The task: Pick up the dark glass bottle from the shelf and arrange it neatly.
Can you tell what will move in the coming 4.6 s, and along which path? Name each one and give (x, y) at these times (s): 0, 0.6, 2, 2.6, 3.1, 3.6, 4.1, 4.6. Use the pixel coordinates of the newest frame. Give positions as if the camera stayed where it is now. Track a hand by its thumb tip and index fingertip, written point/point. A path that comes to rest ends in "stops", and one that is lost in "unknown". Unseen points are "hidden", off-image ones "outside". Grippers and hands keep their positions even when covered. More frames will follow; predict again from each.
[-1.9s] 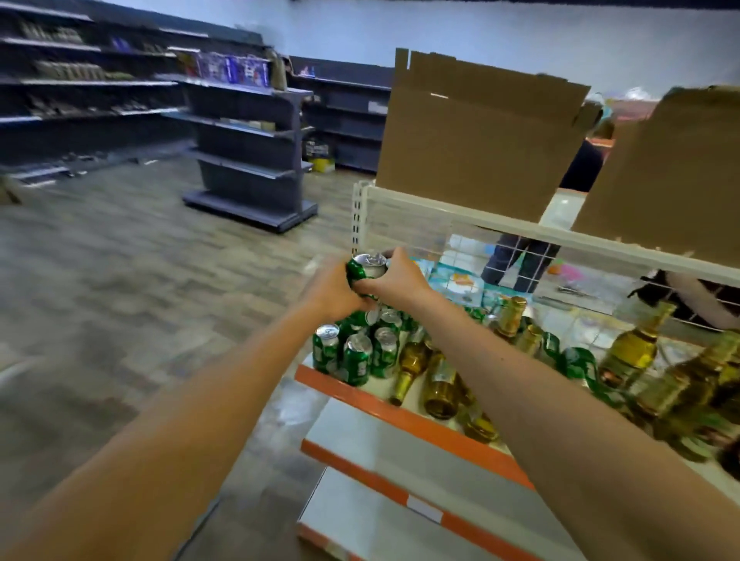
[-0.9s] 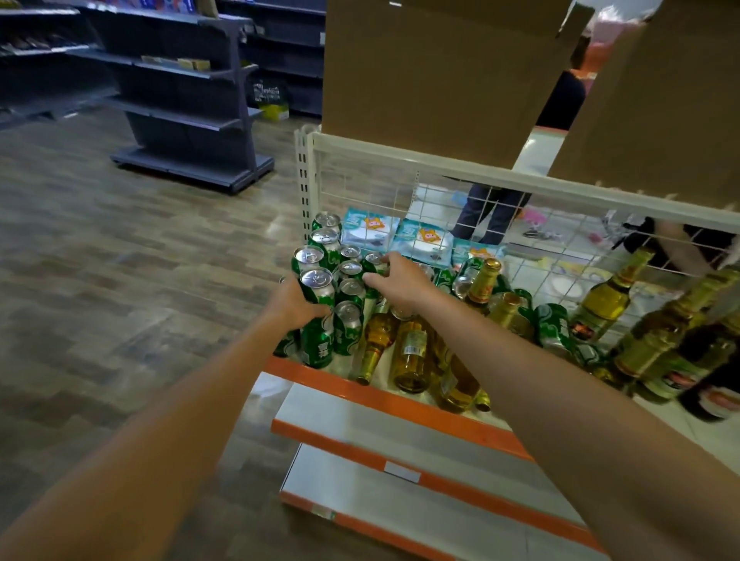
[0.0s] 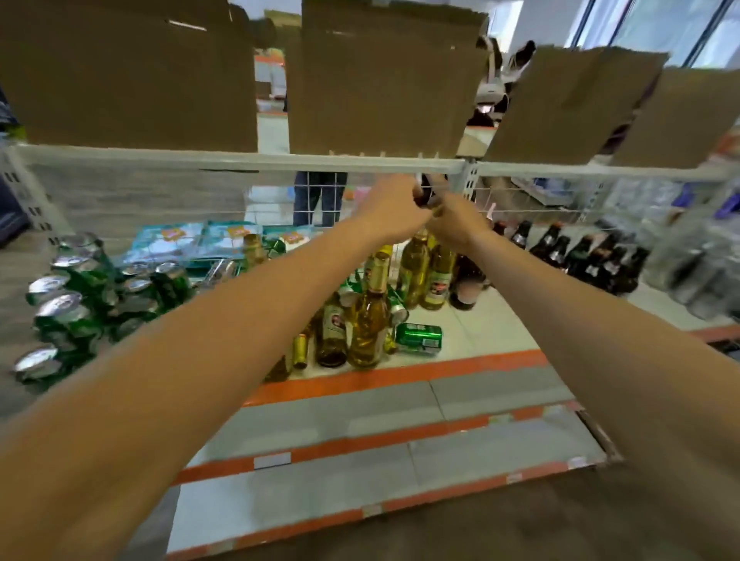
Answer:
green drink can: (419, 338) (430, 335) (450, 305) (225, 346) outside (3, 325) (20, 327) (12, 328)
left hand: (432, 209)/(419, 199) (426, 347)/(414, 336) (444, 307)/(424, 291) (224, 391)/(210, 364) outside (29, 343)/(14, 317) (34, 350)/(21, 322) (22, 353)/(19, 322)
right hand: (413, 215)/(423, 208) (436, 320)/(438, 306) (450, 304)/(456, 277) (204, 365)/(222, 306) outside (18, 288)/(51, 279) (27, 270)/(63, 266) (55, 273)/(93, 261)

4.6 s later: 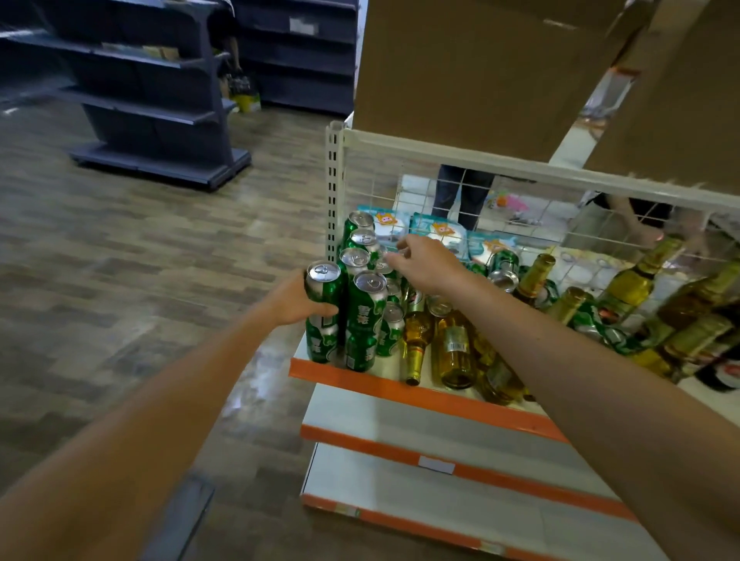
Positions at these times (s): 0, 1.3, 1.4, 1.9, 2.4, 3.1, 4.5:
left hand: (337, 315)/(332, 285) outside outside outside outside outside outside
right hand: (384, 254)/(398, 246) outside outside outside outside outside outside

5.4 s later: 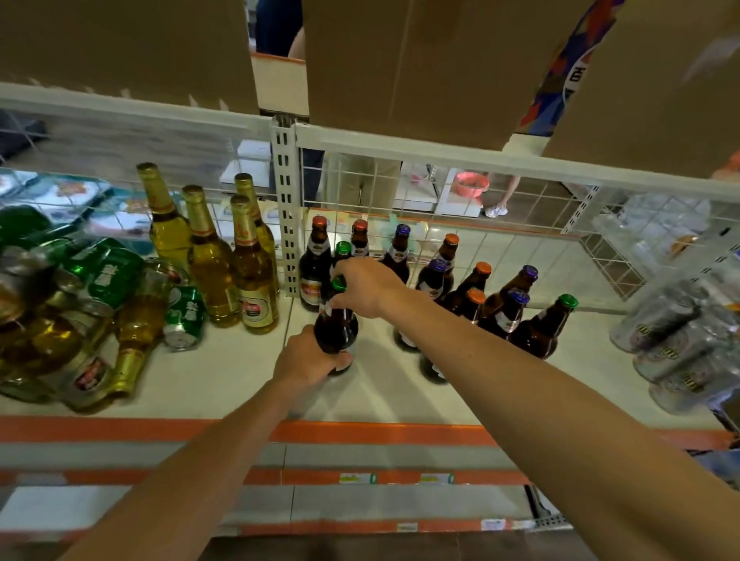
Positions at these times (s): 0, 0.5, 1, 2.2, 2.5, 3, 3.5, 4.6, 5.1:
dark bottle with blue cap: (425, 291) (425, 291) (440, 306) (390, 278) stops
dark bottle with orange cap: (460, 324) (460, 324) (460, 324) (451, 340) (421, 343) (379, 329) stops
dark bottle with blue cap: (502, 322) (502, 322) (502, 322) (502, 322) (502, 322) (502, 322) (509, 346) (348, 371) (337, 363)
left hand: (352, 358)/(327, 339) (337, 375)/(327, 377) (424, 333)/(401, 333) (459, 369)/(440, 364) (425, 363)/(413, 368) (377, 353)/(370, 366) (485, 370)/(460, 351) (362, 398)/(339, 385) (351, 392)/(333, 388)
right hand: (330, 301)/(335, 277) (375, 263)/(382, 252) (421, 284)/(419, 272) (460, 319)/(456, 301) (425, 317)/(424, 298) (378, 304)/(379, 278) (494, 299)/(493, 283) (345, 346)/(341, 321) (336, 341)/(333, 310)

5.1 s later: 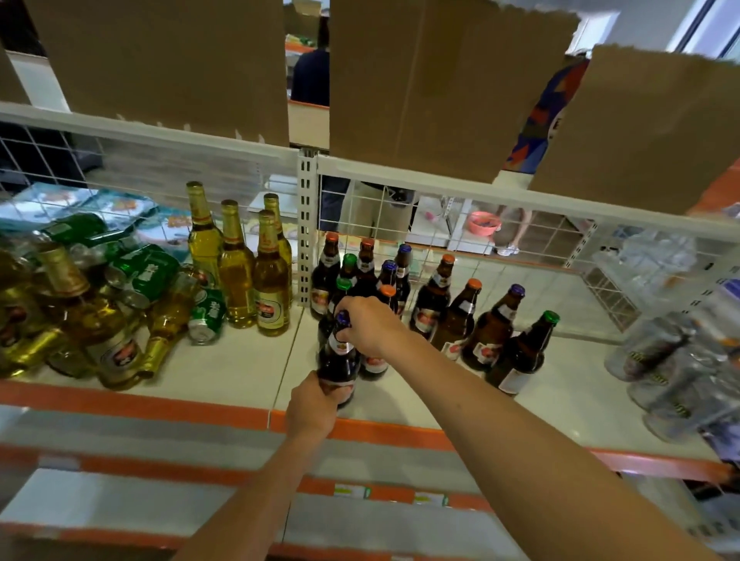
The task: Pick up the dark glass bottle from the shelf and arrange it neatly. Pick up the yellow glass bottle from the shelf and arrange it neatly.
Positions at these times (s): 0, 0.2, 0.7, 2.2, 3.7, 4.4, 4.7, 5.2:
dark bottle with orange cap: (456, 323) (456, 323) (457, 330) (411, 316) (424, 286) stops
dark bottle with green cap: (520, 357) (520, 357) (520, 357) (520, 357) (422, 339) (424, 327) stops
dark bottle with blue cap: (491, 332) (491, 332) (491, 332) (502, 329) (498, 334) (484, 371) (427, 373) (401, 369)
left hand: (350, 388)/(334, 383) (348, 386)/(336, 405) (450, 374)/(426, 365) (447, 360)/(426, 355) (426, 375)/(418, 383) (498, 396)/(469, 378) (439, 395)/(422, 386) (415, 394)/(403, 403)
right hand: (339, 334)/(338, 309) (343, 336)/(342, 308) (472, 300)/(467, 273) (505, 278)/(506, 278) (494, 290)/(498, 267) (487, 340)/(482, 326) (428, 343)/(426, 326) (393, 316)/(401, 313)

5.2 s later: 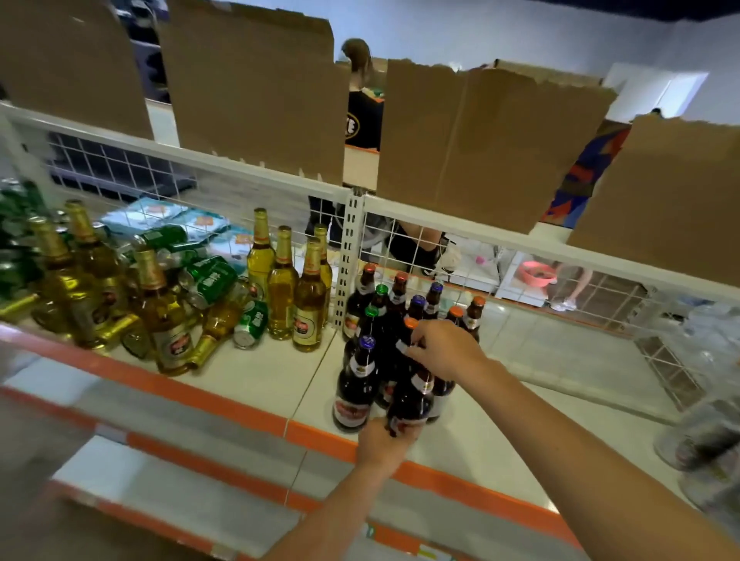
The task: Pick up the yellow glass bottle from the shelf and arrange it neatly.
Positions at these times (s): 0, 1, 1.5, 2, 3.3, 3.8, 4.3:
dark bottle with blue cap: (412, 400) (414, 386) (415, 380) stops
yellow glass bottle: (164, 322) (164, 322) (165, 320) (166, 319) (310, 326) (321, 330) (325, 331)
left hand: (423, 428)/(410, 435) (62, 340)/(49, 355) (142, 339)/(135, 321) (158, 332)/(144, 308) (293, 330)/(288, 312) (285, 329)/(279, 314) (284, 330)/(280, 310)
right hand: (409, 347)/(418, 345) (181, 292)/(199, 295) (115, 270)/(149, 247) (129, 280)/(151, 277) (284, 271)/(295, 265) (282, 273)/(291, 270) (282, 274)/(294, 271)

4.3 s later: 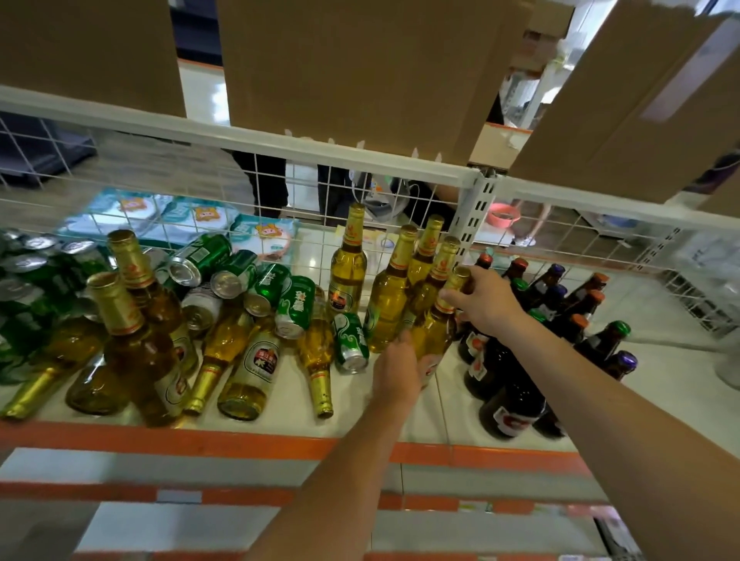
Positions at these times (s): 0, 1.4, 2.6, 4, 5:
green drink can: (349, 341) (352, 335) (120, 238) outside (25, 264)
left hand: (437, 353)/(412, 328) (328, 351)/(333, 338) (117, 313)/(88, 275) outside outside
right hand: (439, 291)/(447, 284) (341, 345)/(356, 354) (4, 234)/(89, 180) outside/(29, 189) (35, 193)/(90, 187)

